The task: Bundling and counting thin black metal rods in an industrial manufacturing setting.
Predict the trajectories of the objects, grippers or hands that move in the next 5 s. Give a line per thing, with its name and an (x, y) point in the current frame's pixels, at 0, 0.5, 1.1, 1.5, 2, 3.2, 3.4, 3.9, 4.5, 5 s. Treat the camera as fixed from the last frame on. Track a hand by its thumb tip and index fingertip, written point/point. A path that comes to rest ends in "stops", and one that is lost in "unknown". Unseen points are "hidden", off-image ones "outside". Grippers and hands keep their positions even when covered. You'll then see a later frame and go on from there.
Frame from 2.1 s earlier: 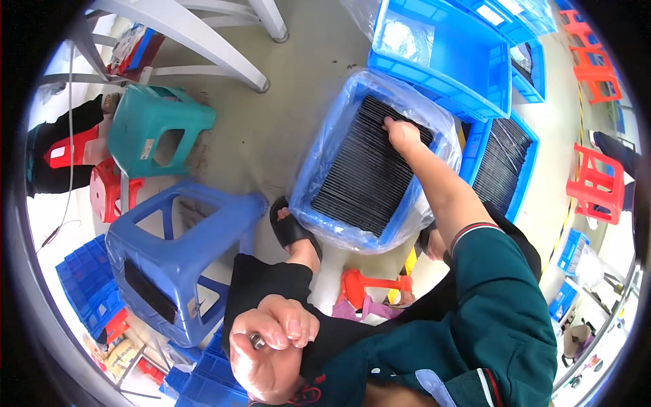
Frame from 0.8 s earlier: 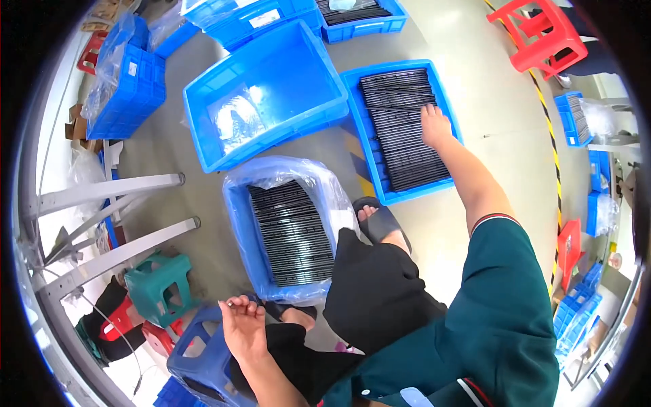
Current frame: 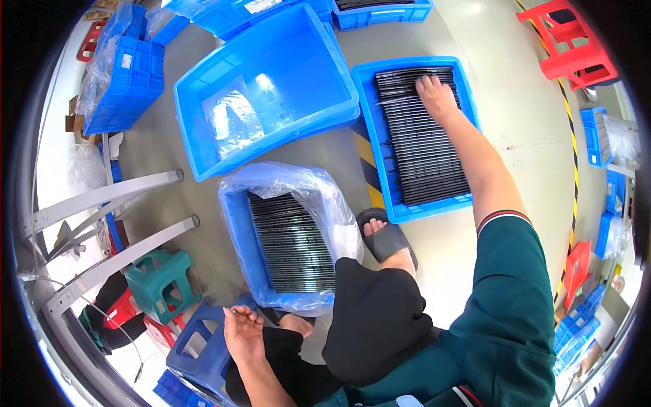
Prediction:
bundle of thin black rods: (412, 83) (409, 85) (411, 77) (424, 99) (432, 169) (226, 378) (217, 368) (215, 360) (214, 350) (205, 307)
single thin black rod: hidden hidden hidden hidden hidden (221, 379) (225, 377) (269, 384) (275, 382) (255, 361)
small metal ring gauge: (234, 311) (230, 311) (227, 308) (228, 314) (224, 337) (197, 370) (209, 371) (246, 372) (252, 369) hidden
left hand: (224, 310)/(238, 312) (219, 310)/(233, 312) (217, 309)/(232, 311) (216, 314)/(231, 316) (213, 336)/(229, 335) (190, 371)/(198, 368) (210, 376)/(223, 374) (236, 372)/(254, 371) (241, 368)/(262, 369) (264, 382)/(281, 381)
right hand: (423, 92)/(420, 82) (421, 75)/(410, 56) (418, 66)/(414, 53) (430, 96)/(430, 95) (423, 174)/(428, 176) (243, 387)/(240, 383) (229, 380)/(230, 374) (214, 371)/(227, 364) (219, 365)/(230, 358) (187, 318)/(204, 311)

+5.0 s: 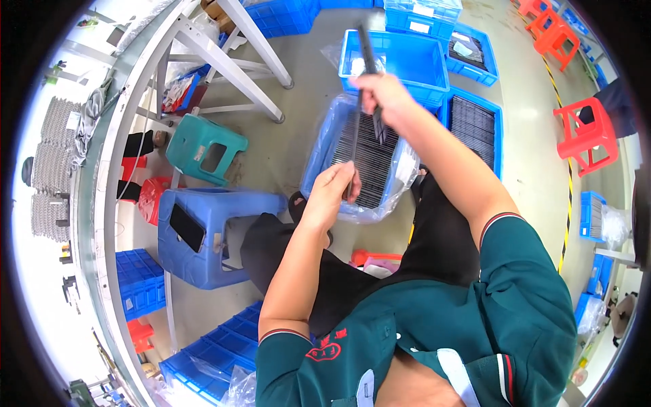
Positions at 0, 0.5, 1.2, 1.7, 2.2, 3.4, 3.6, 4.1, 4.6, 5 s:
bundle of thin black rods: (371, 81) (344, 121) (343, 151) (344, 150) (341, 159) (337, 157) (335, 153) (336, 143) stops
single thin black rod: (356, 142) (345, 188) (296, 172) (298, 169) (290, 166) (283, 155) (279, 161) (277, 153) (269, 158) (269, 157)
left hand: (348, 165)/(354, 183) (339, 154)/(351, 166) (264, 147)/(282, 146) (274, 140)/(291, 145) (270, 140)/(286, 148) (259, 141)/(280, 137) (261, 140)/(280, 142) (249, 148)/(285, 128) (265, 154)/(287, 143) (262, 145)/(280, 141)
right hand: (351, 80)/(361, 87) (324, 122)/(339, 128) (333, 165)/(339, 160) (328, 160)/(338, 159) (323, 166)/(331, 165) (324, 164)/(327, 164) (320, 166)/(325, 161) (334, 161)/(331, 158) (333, 162)/(330, 161) (322, 161)/(330, 158)

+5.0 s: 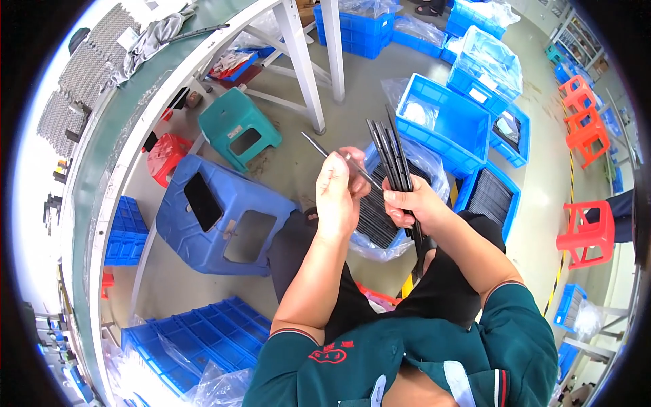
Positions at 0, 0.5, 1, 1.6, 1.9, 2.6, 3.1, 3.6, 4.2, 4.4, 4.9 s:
bundle of thin black rods: (401, 181) (398, 195) (412, 185) (415, 181) (412, 185) (407, 189) (407, 188) (438, 150) (445, 148) (442, 147) (430, 157)
single thin black rod: (342, 170) (297, 169) (337, 190) (348, 200) (355, 192) (359, 183) (330, 180) (367, 202) (382, 209) (382, 207) (380, 199)
small metal ring gauge: (349, 158) hidden hidden (351, 168) (351, 165) (352, 158) hidden hidden (385, 178) (383, 176) (384, 171)
left hand: (341, 156)/(357, 160) (281, 138)/(297, 148) (321, 148)/(340, 145) (343, 158)/(363, 159) (351, 156)/(365, 156) (343, 155)/(359, 161) (317, 144)/(334, 153) (376, 169)/(387, 173) (376, 172)/(387, 166) (374, 171)/(386, 164) (374, 169)/(384, 161)
right hand: (387, 194)/(391, 194) (379, 206)/(388, 202) (397, 196)/(402, 195) (401, 197)/(404, 189) (397, 195)/(402, 191) (390, 197)/(395, 194) (395, 190)/(394, 197) (429, 138)/(422, 149) (436, 132)/(429, 139) (433, 132)/(426, 139) (419, 139)/(417, 147)

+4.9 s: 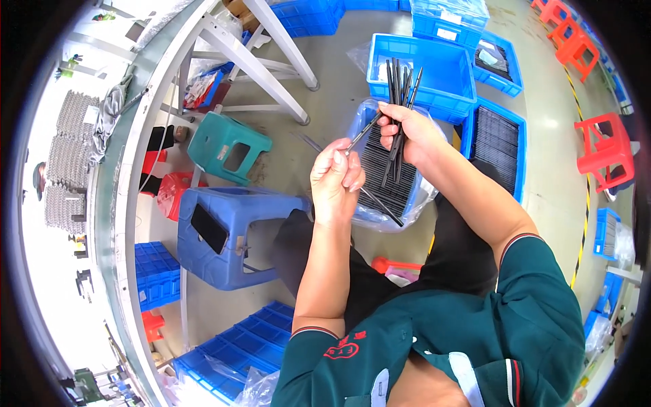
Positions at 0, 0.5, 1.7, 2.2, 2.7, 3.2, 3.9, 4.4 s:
bundle of thin black rods: (400, 117) (397, 113) (377, 129) (359, 175) (384, 167) (401, 181) (414, 160) (399, 153)
single thin black rod: (352, 181) (346, 174) (342, 182) (304, 176) (305, 182) (336, 221) (336, 210) (341, 199)
small metal ring gauge: (347, 152) (350, 152) hidden hidden (295, 153) (341, 191) (341, 183) hidden
left hand: (335, 154)/(344, 142) (341, 156)/(346, 138) (333, 144)/(347, 154) (277, 141)/(294, 147) (284, 147)/(300, 151) (322, 169)/(350, 187) (336, 181)/(347, 177) (347, 172)/(353, 169)
right hand: (382, 104)/(383, 112) (381, 101)/(383, 110) (353, 140)/(367, 151) (353, 195)/(364, 193) (375, 191)/(387, 194) (398, 200)/(411, 198) (407, 180)/(415, 182) (385, 163)/(393, 168)

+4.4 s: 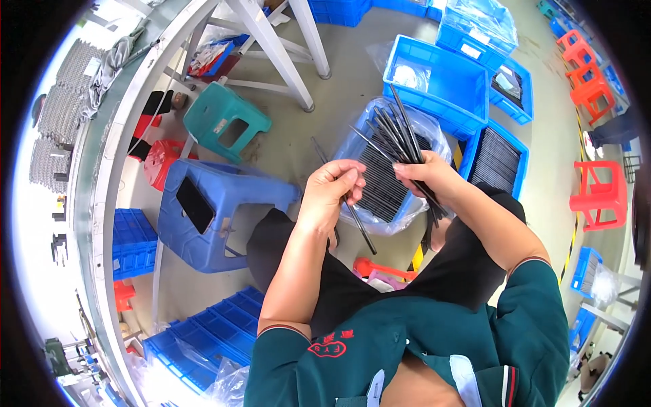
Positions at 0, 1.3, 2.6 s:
bundle of thin black rods: (412, 161) (390, 155) (399, 159)
single thin black rod: (344, 196) (343, 186) (364, 185)
left hand: (355, 170)/(361, 167) (350, 146)/(352, 145) (365, 148)/(372, 159)
right hand: (396, 168)/(402, 174) (375, 156)/(379, 168) (378, 168)/(377, 168)

